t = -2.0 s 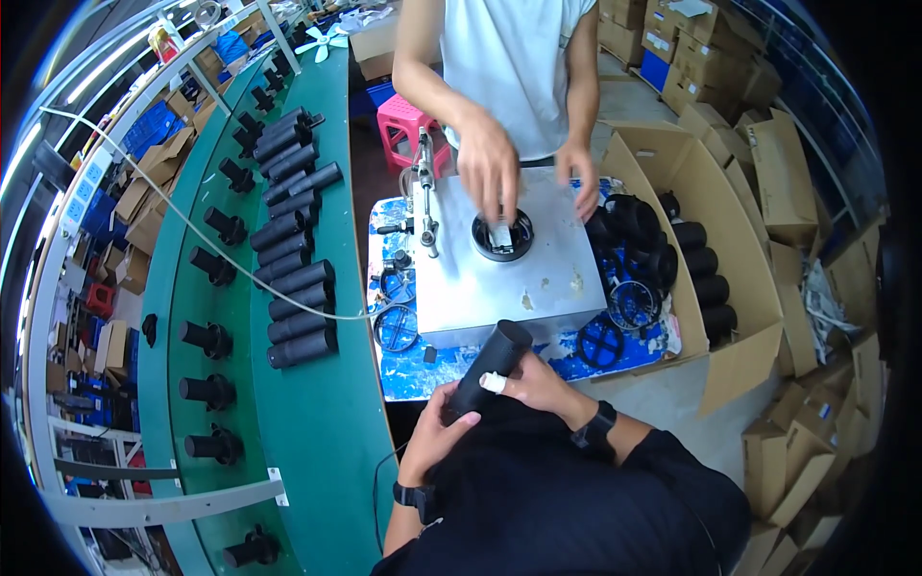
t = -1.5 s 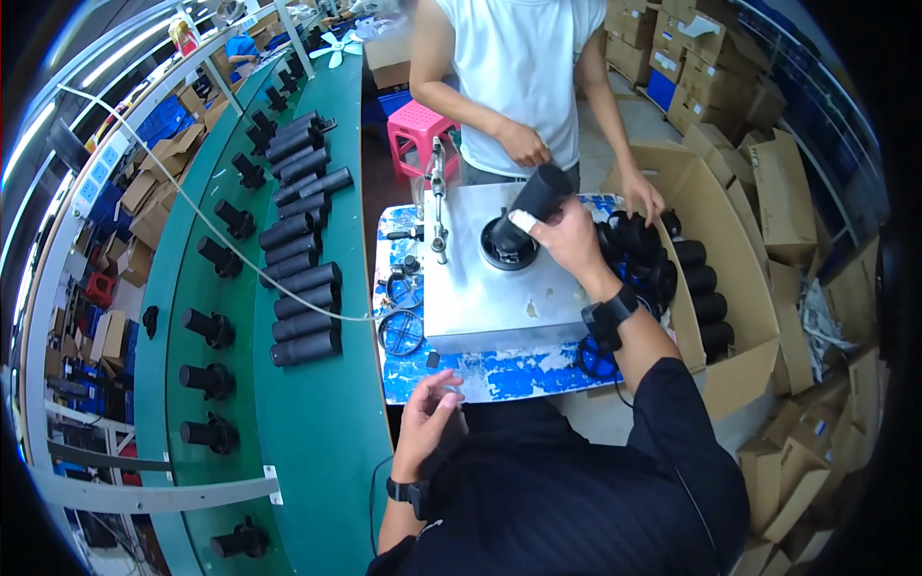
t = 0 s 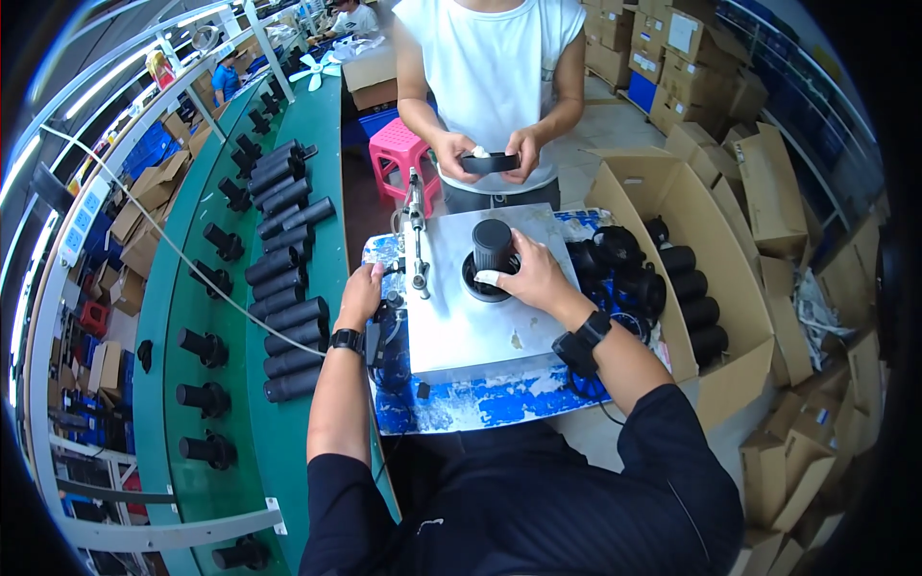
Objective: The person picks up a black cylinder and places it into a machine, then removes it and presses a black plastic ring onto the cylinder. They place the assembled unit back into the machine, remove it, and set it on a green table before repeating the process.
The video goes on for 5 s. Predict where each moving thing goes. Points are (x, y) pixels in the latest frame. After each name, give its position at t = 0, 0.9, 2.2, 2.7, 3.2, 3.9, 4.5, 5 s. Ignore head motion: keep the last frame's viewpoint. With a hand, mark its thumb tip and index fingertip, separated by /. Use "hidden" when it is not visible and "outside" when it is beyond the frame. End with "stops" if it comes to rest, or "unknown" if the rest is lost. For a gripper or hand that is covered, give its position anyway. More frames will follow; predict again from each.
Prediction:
black perforated cylinder: (493, 252) (322, 489) (194, 431) stops
black perforated cylinder: (295, 384) (295, 384) (314, 421) (409, 416) (479, 401) (493, 249) stops
left hand: (381, 266)/(375, 263) (360, 457)/(322, 437) (322, 449)/(292, 430) (433, 463)/(385, 434) (477, 454)/(442, 412) (431, 434)/(421, 415) (376, 310)/(374, 300) (379, 270)/(374, 261)
right hand: (483, 276)/(499, 236) (388, 468)/(357, 434) (448, 425)/(441, 416) (412, 418)/(403, 392) (485, 400)/(478, 370) (482, 267)/(502, 227) (483, 283)/(488, 233) (483, 275)/(495, 237)

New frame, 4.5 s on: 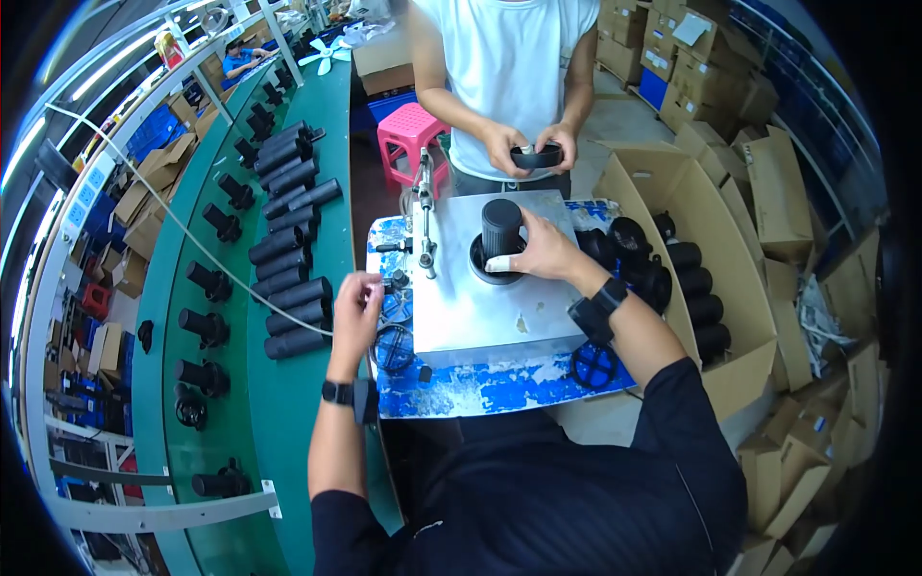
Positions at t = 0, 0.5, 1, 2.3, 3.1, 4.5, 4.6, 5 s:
black perforated cylinder: (501, 235) (503, 232) (507, 233) (187, 400) (206, 353) stops
black perforated cylinder: (298, 343) (298, 343) (298, 343) (298, 343) (331, 414) (459, 394) stops
left hand: (383, 288)/(382, 278) (387, 250)/(382, 241) (378, 286)/(368, 267) (238, 362)/(222, 344) (322, 447)/(350, 433) (443, 444)/(421, 414) stops
right hand: (493, 265)/(500, 215) (493, 257)/(507, 220) (494, 252)/(512, 217) (448, 405)/(433, 404) (421, 418)/(410, 402) (454, 403)/(450, 386) (453, 407)/(450, 390) (450, 408)/(451, 394)

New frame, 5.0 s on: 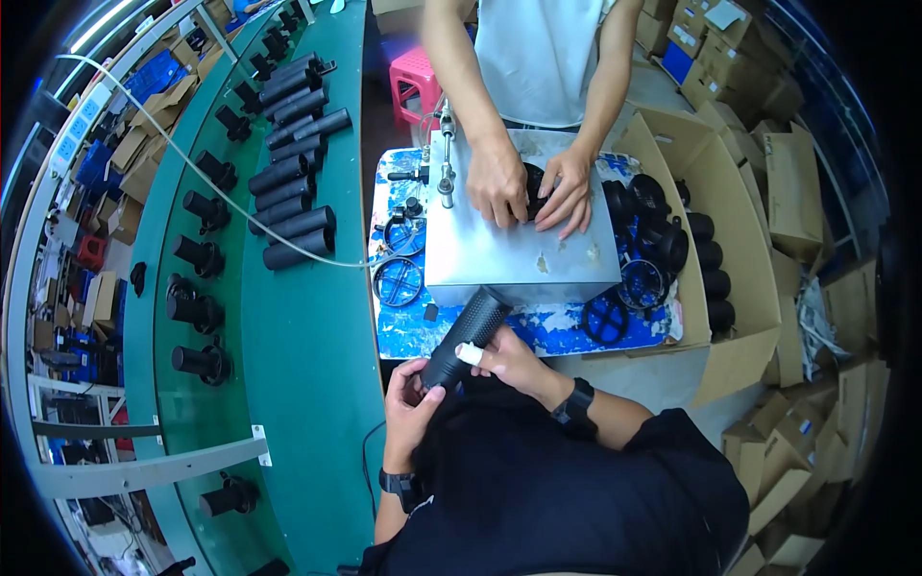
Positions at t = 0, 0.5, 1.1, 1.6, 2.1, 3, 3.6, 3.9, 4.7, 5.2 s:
black perforated cylinder: (464, 341) (467, 341) (468, 342) (469, 343) (469, 344) (470, 345) (555, 145) (538, 150) (526, 164) (526, 166)
right hand: (458, 351)/(459, 336) (459, 350)/(460, 335) (461, 351)/(459, 333) (461, 352)/(458, 334) (460, 354)/(459, 336) (460, 356)/(460, 337) (548, 154)/(562, 132) (523, 158)/(556, 126) (510, 187)/(537, 143) (515, 196)/(535, 155)

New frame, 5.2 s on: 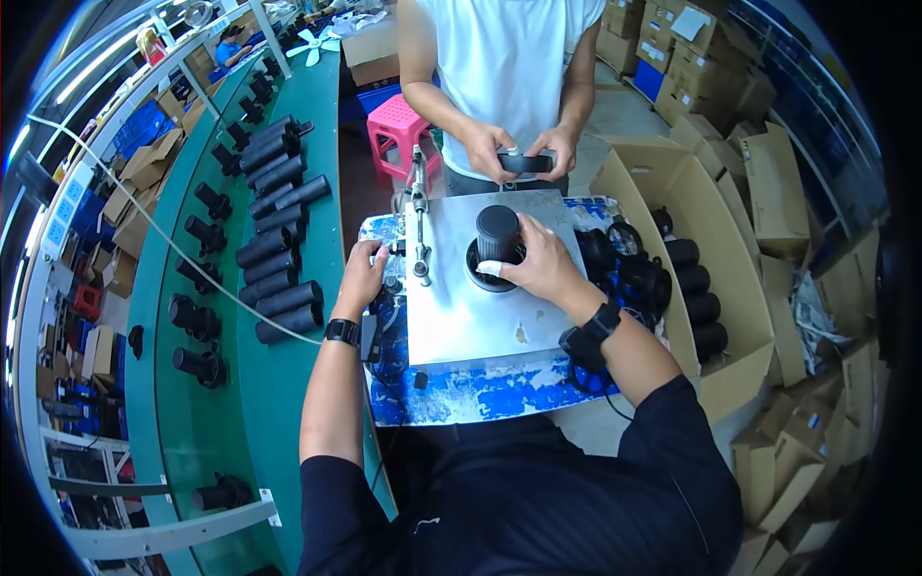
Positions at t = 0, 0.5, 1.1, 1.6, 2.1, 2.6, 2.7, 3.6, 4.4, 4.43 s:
black perforated cylinder: (497, 239) (502, 242) (329, 477) (186, 431) (191, 406) stops
black perforated cylinder: (290, 324) (290, 324) (290, 324) (290, 324) (296, 324) (317, 451) (334, 450) (585, 346) (537, 220) (527, 215)
left hand: (383, 250)/(378, 242) (361, 286)/(348, 268) (379, 444)/(331, 419) (193, 402)/(176, 406) (289, 342)/(272, 318) (302, 459)/(284, 446) (315, 463)/(297, 445) outside/(696, 554) outside outside/(476, 569)
right hand: (490, 265)/(508, 220) (492, 263)/(505, 223) (379, 453)/(355, 417) (439, 412)/(432, 408) (444, 408)/(436, 406) (414, 413)/(402, 397) (385, 429)/(372, 402) (576, 356)/(574, 325) (530, 240)/(543, 205) (520, 233)/(535, 199)

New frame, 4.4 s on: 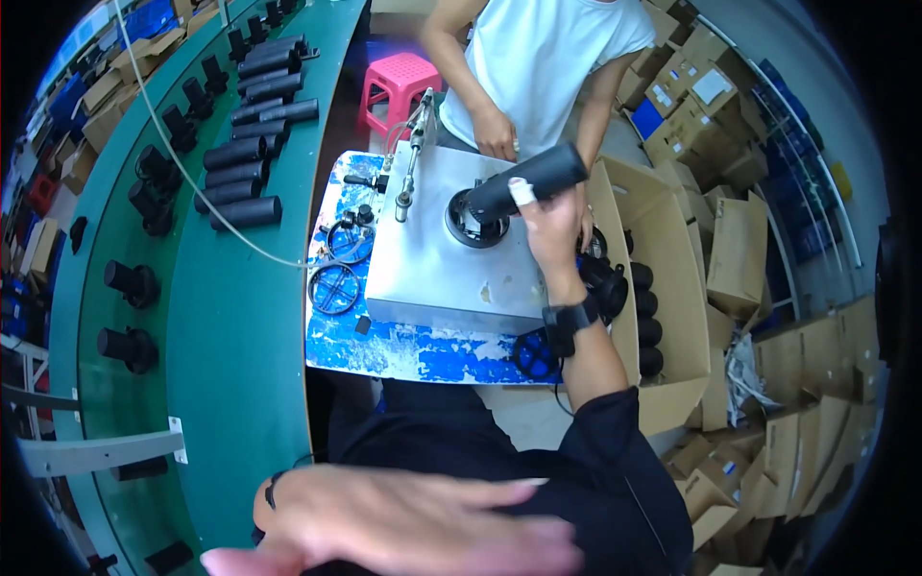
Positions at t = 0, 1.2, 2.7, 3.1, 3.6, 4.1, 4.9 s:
black perforated cylinder: (527, 183) (493, 192) (524, 175) (326, 420) (243, 445) (109, 351) (105, 332)
black perforated cylinder: (141, 468) (141, 468) (141, 468) (141, 468) (141, 468) (141, 468) (205, 376)
left hand: (216, 565)/(499, 515) (341, 180)/(347, 175) (343, 290)/(335, 254) (343, 427)/(323, 420) (321, 426)/(294, 415) (115, 330)/(94, 328) (211, 395)/(191, 352)
right hand: (518, 195)/(539, 171) (471, 216)/(503, 180) (512, 182)/(530, 152) (359, 390)/(351, 363) (302, 405)/(283, 401) (381, 363)/(375, 351) (344, 378)/(334, 343)

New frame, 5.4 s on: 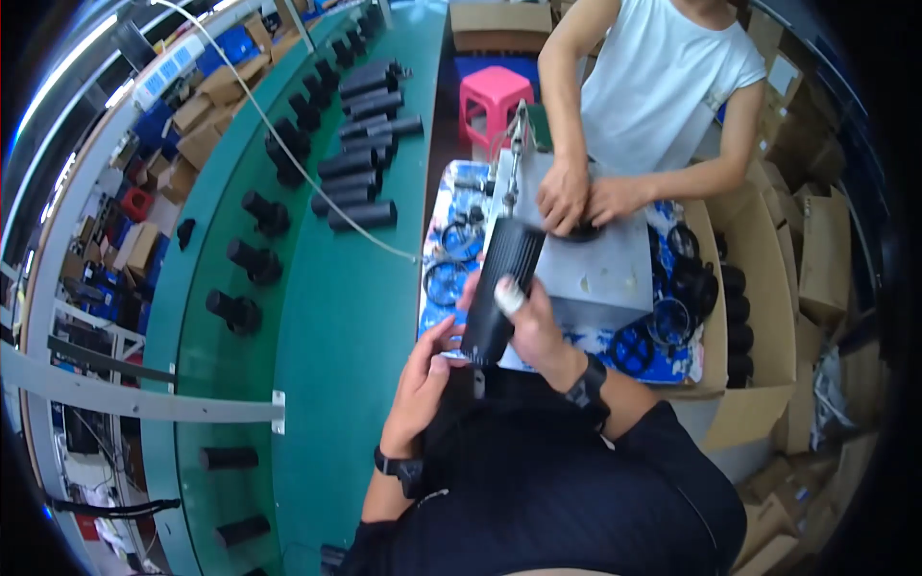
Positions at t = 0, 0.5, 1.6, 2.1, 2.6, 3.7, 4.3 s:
black perforated cylinder: (501, 292) (481, 350) (598, 198) (583, 195) (588, 196) (614, 194) (424, 352)
left hand: (448, 356)/(442, 319) (471, 398)/(443, 363) (443, 375)/(436, 351) (448, 377)/(445, 355) (447, 259)/(448, 248) (420, 355)/(399, 318) (450, 405)/(454, 410)
right hand: (488, 298)/(470, 276) (478, 355)/(479, 331) (580, 214)/(605, 184) (565, 214)/(590, 185) (574, 220)/(591, 186) (582, 252)/(588, 183) (445, 364)/(436, 367)

